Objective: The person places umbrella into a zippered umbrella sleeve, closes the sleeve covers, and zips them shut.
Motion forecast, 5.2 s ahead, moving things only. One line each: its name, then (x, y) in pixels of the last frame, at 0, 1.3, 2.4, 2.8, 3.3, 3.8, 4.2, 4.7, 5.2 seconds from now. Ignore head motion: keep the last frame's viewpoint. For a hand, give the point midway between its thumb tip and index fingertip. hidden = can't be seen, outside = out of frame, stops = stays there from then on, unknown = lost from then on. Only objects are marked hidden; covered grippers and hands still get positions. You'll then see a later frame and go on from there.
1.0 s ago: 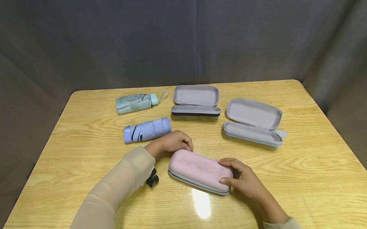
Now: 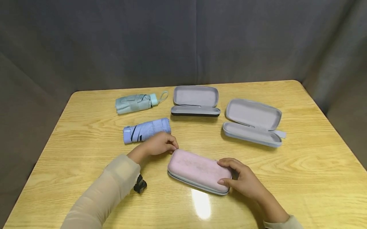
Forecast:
pink zippered umbrella case: (200, 171) (198, 171) (199, 162) (199, 161) (199, 160) (199, 160) (201, 160) (200, 161) (200, 156)
left hand: (178, 147) (180, 144) (175, 144) (174, 146) (175, 148) (175, 143) (179, 138) (181, 139) (186, 149)
right hand: (216, 169) (205, 171) (206, 161) (206, 160) (206, 159) (206, 162) (205, 171) (203, 170) (199, 164)

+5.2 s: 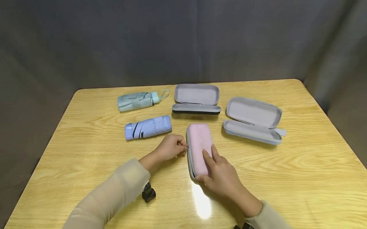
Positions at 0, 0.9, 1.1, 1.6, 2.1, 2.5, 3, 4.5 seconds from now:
pink zippered umbrella case: (201, 153) (195, 148) (194, 149) (191, 151) (190, 150) (188, 148) (190, 152) (195, 155)
left hand: (186, 147) (182, 139) (181, 140) (177, 147) (173, 149) (172, 145) (174, 144) (168, 148)
right hand: (199, 161) (201, 161) (196, 161) (190, 163) (189, 159) (189, 148) (193, 148) (203, 151)

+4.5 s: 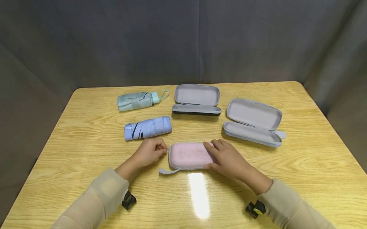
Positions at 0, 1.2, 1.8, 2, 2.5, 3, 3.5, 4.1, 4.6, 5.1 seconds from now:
pink zippered umbrella case: (195, 156) (195, 157) (188, 163) (185, 165) stops
left hand: (168, 149) (171, 169) (162, 175) (159, 177) (157, 170) (158, 144) (153, 126) (154, 125) (158, 125) (158, 126)
right hand: (203, 152) (202, 156) (193, 162) (191, 163) (200, 160) (220, 140) (245, 119) (263, 109) (265, 110) (268, 111)

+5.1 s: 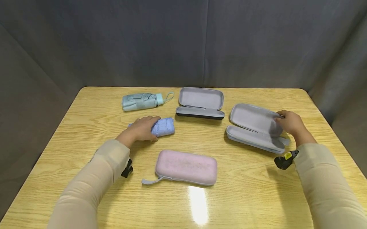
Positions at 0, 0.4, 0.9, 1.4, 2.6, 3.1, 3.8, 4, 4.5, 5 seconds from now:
blue folded umbrella: (151, 129) (151, 129) (153, 131) (158, 130) (183, 132) (190, 133) (197, 134) (197, 134) (206, 138) (216, 145)
blue zippered umbrella case with grey lining: (256, 129) (256, 130) (257, 132) (256, 134) (250, 140) (247, 141) (242, 144) (239, 143) stops
left hand: (162, 127) (161, 127) (164, 129) (168, 128) (189, 131) (196, 133) (202, 135) (203, 136) (211, 140) (221, 146)
right hand: (272, 116) (275, 117) (278, 122) (279, 126) (277, 132) (273, 134) (267, 134) (264, 134) stops

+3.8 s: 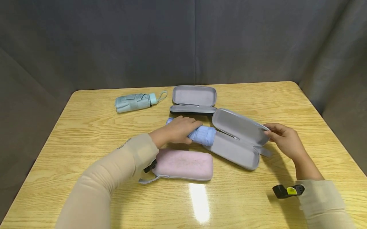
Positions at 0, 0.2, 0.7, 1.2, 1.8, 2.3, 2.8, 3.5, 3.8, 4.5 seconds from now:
blue folded umbrella: (191, 132) (192, 131) (201, 135) (211, 141) (220, 144) (227, 147) (227, 148) (227, 148) (226, 149) (225, 151)
blue zippered umbrella case with grey lining: (236, 139) (234, 139) (234, 139) (233, 139) (231, 139) stops
left hand: (197, 132) (197, 133) (206, 137) (215, 142) (224, 146) (230, 149) (231, 148) (226, 146) (214, 140) (203, 131)
right hand: (260, 128) (258, 128) (257, 129) (257, 130) (255, 129) (255, 130) (255, 129) (253, 131) stops

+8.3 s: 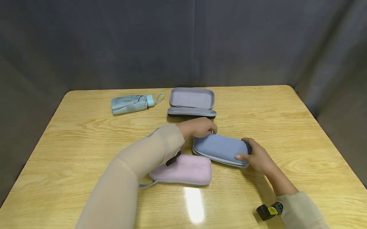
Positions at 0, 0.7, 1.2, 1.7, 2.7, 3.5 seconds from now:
left hand: (212, 132) (221, 133) (223, 135) (222, 135) (205, 129) (194, 132)
right hand: (236, 145) (236, 144) (236, 144) (236, 144) (236, 144) (229, 147)

